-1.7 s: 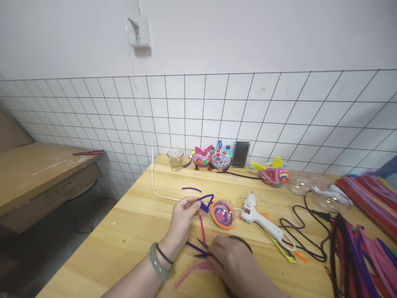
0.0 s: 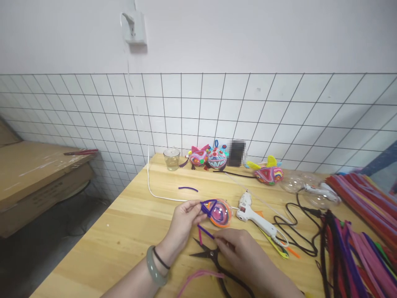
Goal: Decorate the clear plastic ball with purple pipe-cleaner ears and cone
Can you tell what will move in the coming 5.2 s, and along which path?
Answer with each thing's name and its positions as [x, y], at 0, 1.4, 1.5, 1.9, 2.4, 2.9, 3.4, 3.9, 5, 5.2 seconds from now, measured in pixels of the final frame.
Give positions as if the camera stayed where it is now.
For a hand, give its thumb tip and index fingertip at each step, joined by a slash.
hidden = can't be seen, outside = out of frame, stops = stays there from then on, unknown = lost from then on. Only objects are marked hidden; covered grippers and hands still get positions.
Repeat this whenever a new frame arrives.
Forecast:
purple pipe-cleaner triangle: [208, 207] [202, 205] [207, 208] [219, 225] [222, 229] [215, 214] [199, 196] stops
long purple pipe cleaner: [208, 234] [218, 257] stops
white hot glue gun: [254, 215] [249, 206] [246, 208] [236, 210] [235, 209] [244, 207] [240, 215] stops
left hand: [204, 206]/[203, 203] [201, 208]/[204, 206] [203, 211]/[208, 210] [214, 226]/[223, 226] [216, 229]/[224, 230] [206, 219]/[213, 220] [193, 205]/[200, 200] [192, 207]/[202, 202] stops
right hand: [218, 235]/[217, 250] [242, 217]/[238, 211] [236, 220]/[232, 215] [225, 223]/[226, 217] [225, 222]/[228, 217] [232, 218]/[233, 220] [235, 226]/[235, 233] [237, 228]/[243, 247] [236, 229]/[242, 243] [237, 229]/[239, 238]

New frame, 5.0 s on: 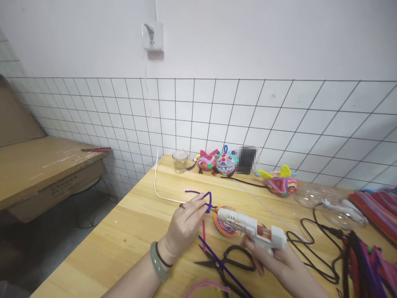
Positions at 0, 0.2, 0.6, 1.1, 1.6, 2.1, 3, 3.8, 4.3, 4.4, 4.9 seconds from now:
purple pipe-cleaner triangle: [208, 203] [209, 203] [209, 203] [209, 203] [209, 203] [209, 204] [210, 205] [222, 220] [226, 223] [226, 224] [228, 229]
white hot glue gun: [249, 228] [250, 228] [250, 228] [250, 228] [250, 228] [250, 228] [258, 218] [263, 228] stops
left hand: [199, 213]/[211, 209] [199, 214]/[211, 209] [199, 214]/[211, 210] [199, 214]/[210, 210] [200, 215]/[211, 210] [200, 215]/[211, 210] [202, 215]/[212, 213] [211, 231]/[223, 225] [215, 236]/[227, 228] [215, 236]/[227, 228] [219, 236]/[231, 231]
right hand: [246, 240]/[252, 257] [247, 240]/[249, 251] [248, 240]/[253, 256] [248, 241]/[253, 254] [248, 241]/[251, 253] [247, 240]/[253, 254] [263, 226]/[260, 222] [238, 237]/[230, 226] [236, 239]/[226, 235] [236, 240]/[226, 235] [233, 240]/[229, 239]

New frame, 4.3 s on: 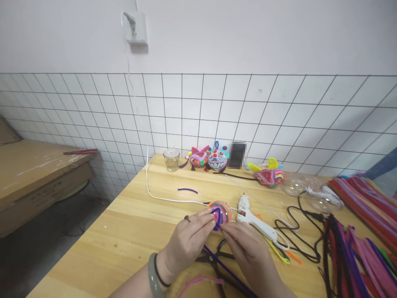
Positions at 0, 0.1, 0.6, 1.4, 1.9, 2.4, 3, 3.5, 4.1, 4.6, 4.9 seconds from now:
purple pipe-cleaner triangle: [217, 219] [217, 219] [219, 224] [210, 215] [199, 204] [194, 199] [195, 200] [200, 205] [201, 205] [198, 203] [198, 203]
long purple pipe cleaner: [226, 268] [226, 268] [226, 268] [226, 268] [226, 268] [211, 258] outside stops
black scissors: [218, 260] [218, 260] [218, 260] [218, 260] [218, 260] [218, 260] [218, 265] [220, 266] [227, 257] [227, 263] [225, 265]
left hand: [207, 232]/[219, 223] [207, 232]/[219, 223] [211, 232]/[222, 226] [210, 216]/[209, 211] [198, 204]/[197, 200] [194, 201]/[192, 197] [194, 201]/[193, 197] [199, 205]/[198, 202] [201, 206]/[200, 201] [197, 204]/[196, 200] [197, 204]/[195, 200]
right hand: [227, 233]/[218, 230] [227, 234]/[218, 230] [225, 234]/[220, 234] [250, 210]/[246, 207] [234, 257]/[231, 264] [231, 266]/[227, 273] [242, 278]/[221, 259] [244, 277]/[223, 266] [240, 261]/[224, 240] [244, 264]/[227, 250] [211, 275]/[210, 284]

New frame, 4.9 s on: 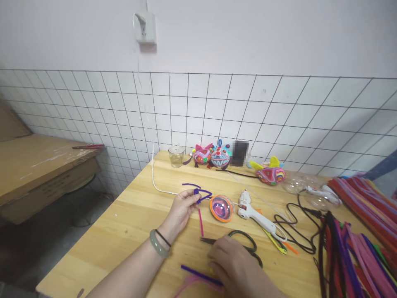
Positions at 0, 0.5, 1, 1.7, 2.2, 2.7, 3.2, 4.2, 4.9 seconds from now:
long purple pipe cleaner: [208, 277] [246, 279] [237, 271] [224, 262] stops
white hot glue gun: [254, 214] [254, 214] [254, 214] [254, 214] [248, 209] [255, 201] [232, 219] stops
left hand: [202, 196]/[199, 193] [202, 196]/[200, 193] [201, 196]/[198, 193] [200, 195]/[197, 191] [200, 195]/[197, 192] [201, 196]/[198, 193] [206, 197]/[205, 195] [208, 200]/[208, 196] [209, 201]/[208, 197]
right hand: [214, 259]/[212, 267] [199, 256]/[197, 262] unknown

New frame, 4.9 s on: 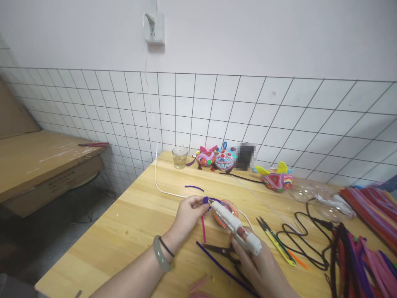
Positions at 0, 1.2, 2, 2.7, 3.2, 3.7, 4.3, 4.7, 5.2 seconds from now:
purple pipe-cleaner triangle: [210, 202] [210, 202] [207, 200] [206, 198] [205, 197] [210, 201] [220, 210] stops
long purple pipe cleaner: [225, 272] [225, 272] [225, 272] [225, 272] [219, 264] [216, 233] [225, 222] [223, 220] [222, 218]
white hot glue gun: [236, 227] [236, 227] [262, 218] [255, 216] [259, 221] stops
left hand: [213, 206]/[212, 201] [214, 206]/[212, 202] [208, 202]/[207, 198] [207, 202]/[204, 196] [207, 202]/[204, 196] [212, 207]/[209, 200] [222, 215]/[219, 209] stops
right hand: [234, 240]/[234, 246] [235, 241]/[235, 245] [254, 230]/[248, 224] [257, 226]/[254, 219] [224, 253]/[226, 262] [223, 244]/[219, 248] [231, 234]/[223, 229] [230, 237]/[221, 225] [230, 235]/[220, 221]

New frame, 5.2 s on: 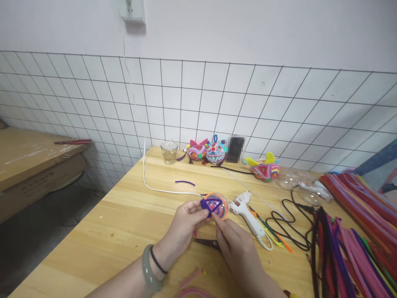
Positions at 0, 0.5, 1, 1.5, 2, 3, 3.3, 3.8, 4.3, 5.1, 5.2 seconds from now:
purple pipe-cleaner triangle: [210, 206] [212, 206] [212, 206] [211, 206] [210, 206] [211, 209] [211, 209] [213, 212] [216, 216] [226, 226] [226, 226]
left hand: [212, 212]/[210, 206] [213, 212]/[211, 207] [211, 210]/[212, 206] [209, 208]/[211, 210] [207, 207]/[211, 206] [210, 209]/[213, 209] [210, 209]/[213, 209] [211, 212]/[214, 211] [215, 215]/[218, 214] [226, 231]/[228, 236] [226, 231]/[228, 235]
right hand: [220, 229]/[209, 216] [220, 228]/[208, 214] [221, 229]/[209, 215] [221, 230]/[209, 215] [221, 225]/[214, 218] [219, 223]/[212, 219] [219, 223]/[212, 219] [218, 222]/[212, 223] [220, 222]/[217, 214] [221, 226]/[221, 210] [221, 226]/[221, 211]

